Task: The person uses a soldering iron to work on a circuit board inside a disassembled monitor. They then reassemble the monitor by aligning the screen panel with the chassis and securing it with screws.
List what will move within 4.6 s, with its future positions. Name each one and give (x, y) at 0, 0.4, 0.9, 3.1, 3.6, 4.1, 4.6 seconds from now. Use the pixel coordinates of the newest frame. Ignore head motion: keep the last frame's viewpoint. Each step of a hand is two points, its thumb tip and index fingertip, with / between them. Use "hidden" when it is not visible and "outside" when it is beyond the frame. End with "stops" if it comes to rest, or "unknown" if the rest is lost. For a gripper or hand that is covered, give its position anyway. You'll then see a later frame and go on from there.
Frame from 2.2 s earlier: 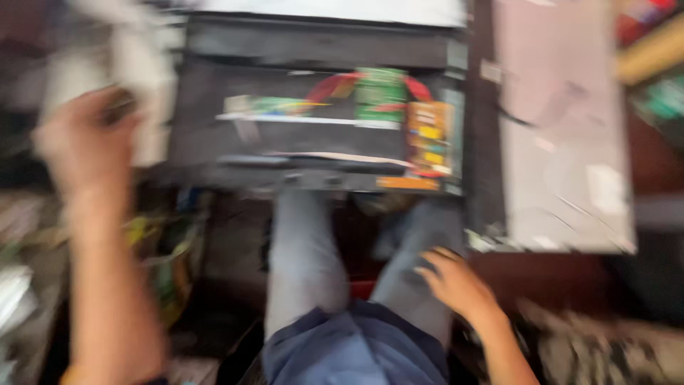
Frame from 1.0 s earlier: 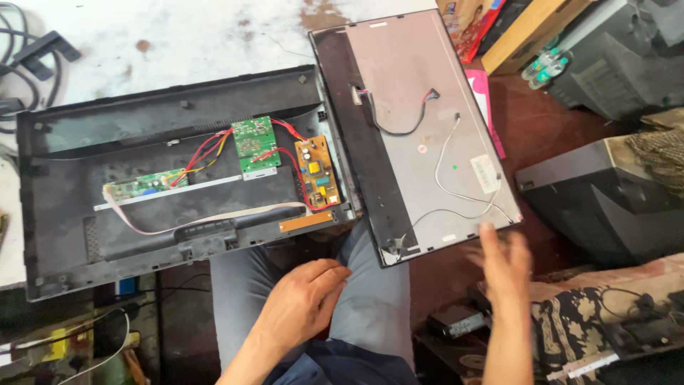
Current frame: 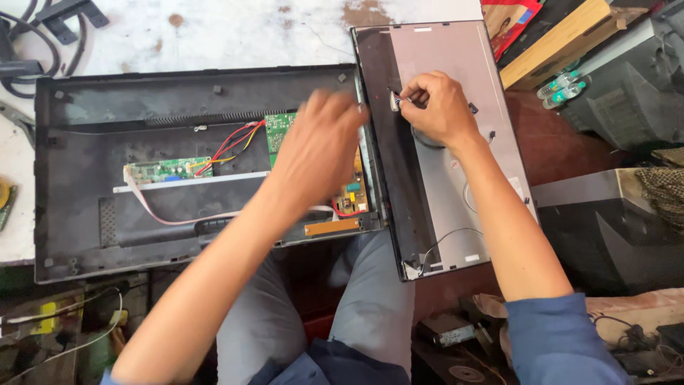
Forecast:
LCD screen panel with silver back: (447, 150) (447, 150) (447, 150) (447, 150) (456, 138) (494, 165) (574, 191)
thin black plastic bezel frame: (460, 269) (460, 269) (460, 269) (460, 269) (473, 268) (540, 292) (640, 336)
thin white wire with connector: (467, 197) (467, 197) (467, 197) (467, 197) (472, 190) (531, 200) (592, 229)
left hand: (354, 151)/(358, 123) (383, 142)/(364, 81) (382, 140)/(371, 68) (138, 263)/(104, 251) (94, 234)/(62, 227) (329, 282)/(329, 253) (441, 195)/(464, 204)

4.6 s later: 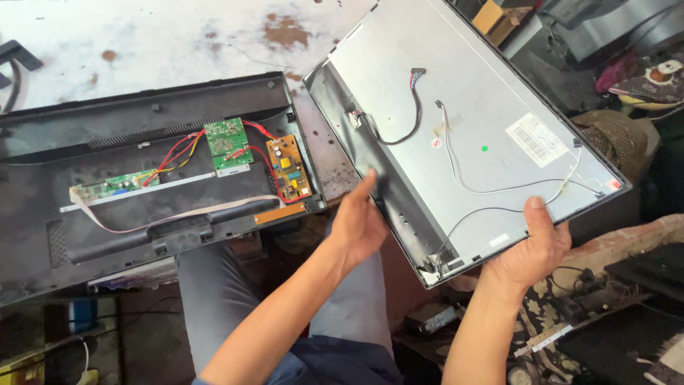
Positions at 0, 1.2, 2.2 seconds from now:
LCD screen panel with silver back: (462, 139) (229, 45) (160, 102)
thin black plastic bezel frame: (518, 244) (291, 43) (295, 80)
left hand: (373, 170)/(398, 177) (187, 106)/(198, 92) (173, 109)/(170, 94)
right hand: (534, 205)/(552, 172) (356, 115)/(354, 75) (373, 70)/(359, 65)

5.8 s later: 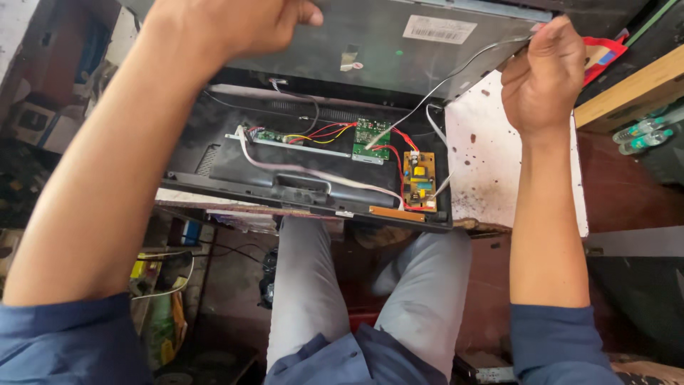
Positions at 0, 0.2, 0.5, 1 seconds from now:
LCD screen panel with silver back: (369, 48) (331, 55) (289, 151) (287, 166)
thin black plastic bezel frame: hidden (477, 39) (432, 189) (577, 70)
thin white wire with connector: (438, 134) (426, 146) hidden hidden
right hand: (559, 27)/(535, 37) (550, 69)/(518, 75) (498, 209)/(465, 175) outside

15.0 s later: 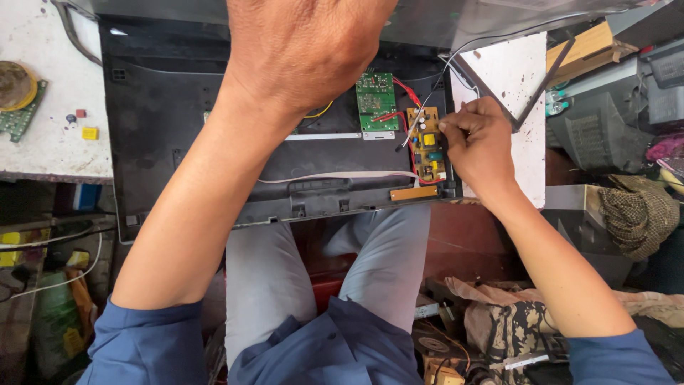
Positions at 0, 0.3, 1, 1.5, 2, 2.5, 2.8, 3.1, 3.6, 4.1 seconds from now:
LCD screen panel with silver back: hidden hidden (387, 4) (391, 5) (405, 7) (405, 9) (405, 6) (410, 4) (418, 3) (416, 8)
thin white wire with connector: (465, 83) (468, 85) (484, 89) (473, 83) (477, 86) (477, 87) (477, 86) stops
right hand: (447, 125)/(444, 120) (449, 124)/(445, 119) (465, 139)/(464, 132) (456, 131)/(450, 123) (458, 132)/(451, 123) (459, 131)/(451, 121) (456, 132)/(449, 123) (456, 126)/(449, 122) stops

